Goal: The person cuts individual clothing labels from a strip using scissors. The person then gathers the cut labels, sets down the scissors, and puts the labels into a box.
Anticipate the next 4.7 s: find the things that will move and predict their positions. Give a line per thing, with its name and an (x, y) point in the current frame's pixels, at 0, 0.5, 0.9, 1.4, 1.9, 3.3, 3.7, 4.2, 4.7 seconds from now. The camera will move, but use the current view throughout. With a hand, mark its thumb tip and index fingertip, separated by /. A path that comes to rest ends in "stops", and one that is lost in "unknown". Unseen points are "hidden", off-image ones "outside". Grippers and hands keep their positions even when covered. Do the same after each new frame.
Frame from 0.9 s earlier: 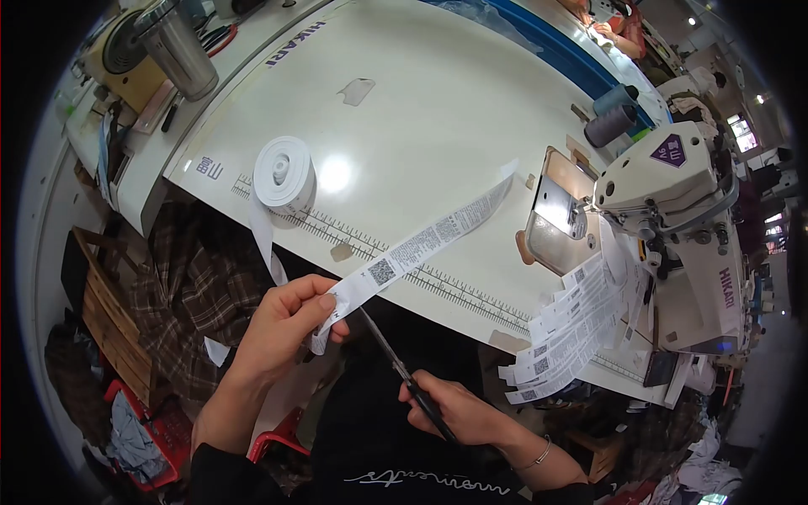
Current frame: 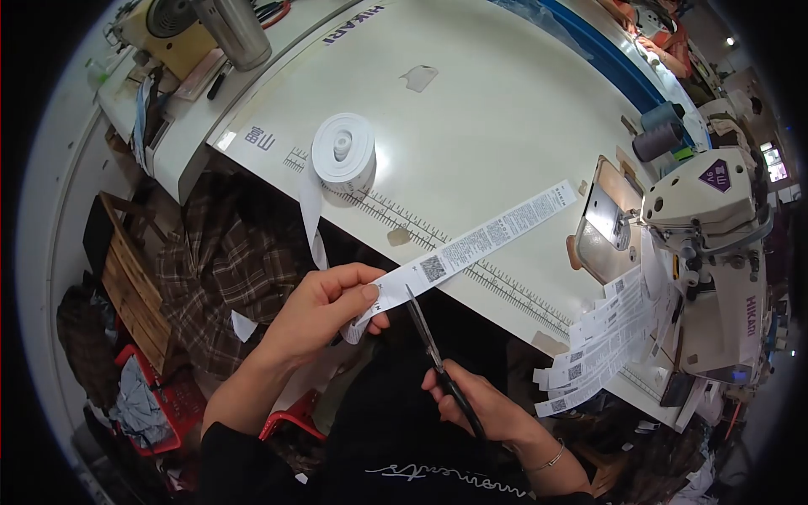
black-handled scissors: (438, 362) (438, 355) (454, 347) (451, 369) (591, 405) (669, 358) stops
roll of white label tape: (343, 154) (343, 154) (343, 154) (350, 79) (364, 2) hidden hidden hidden hidden
single long printed label: (490, 237) (497, 249) (505, 249) (505, 249) (505, 249) hidden hidden hidden hidden
pile of cut white labels: (606, 338) (606, 338) (606, 338) (606, 338) (606, 338) (614, 302) (604, 264) (620, 269) (648, 295)
left hand: (375, 289)/(393, 285) (385, 295)/(399, 289) (342, 235)/(351, 212) (352, 110)/(372, 87) (360, 17)/(368, 10) (632, 317)/(651, 305) (658, 244)/(658, 230) (668, 246)/(669, 234) (689, 280)/(698, 267)
right hand: (432, 401)/(428, 388) (425, 395)/(437, 382) (438, 380)/(446, 379) (443, 409)/(442, 402) (564, 447)/(580, 417) (661, 374)/(678, 372) (661, 375)/(677, 371) (680, 417)/(685, 435) (691, 420)/(683, 424)

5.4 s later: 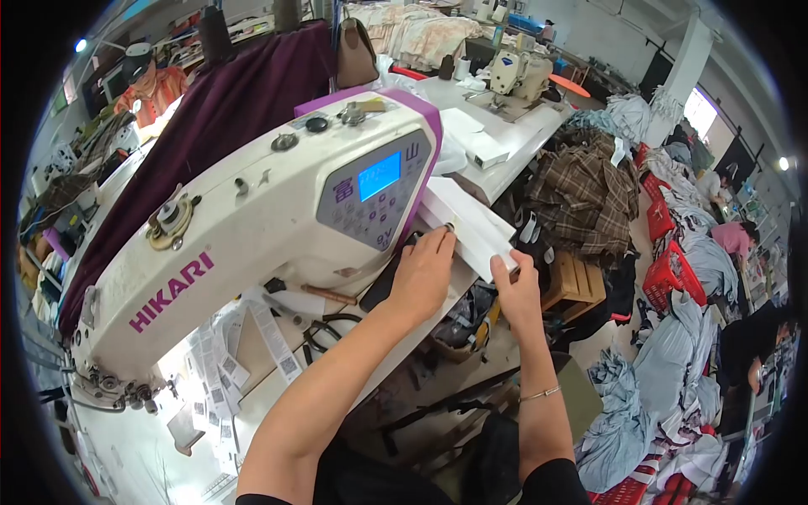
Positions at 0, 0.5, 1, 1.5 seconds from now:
left hand: (444, 266)/(450, 238) (438, 265)/(451, 244) (470, 262)/(471, 242) (465, 235)/(468, 233)
right hand: (497, 260)/(514, 255) (525, 247)/(514, 255) (518, 250)/(511, 257) (517, 254)/(509, 257)

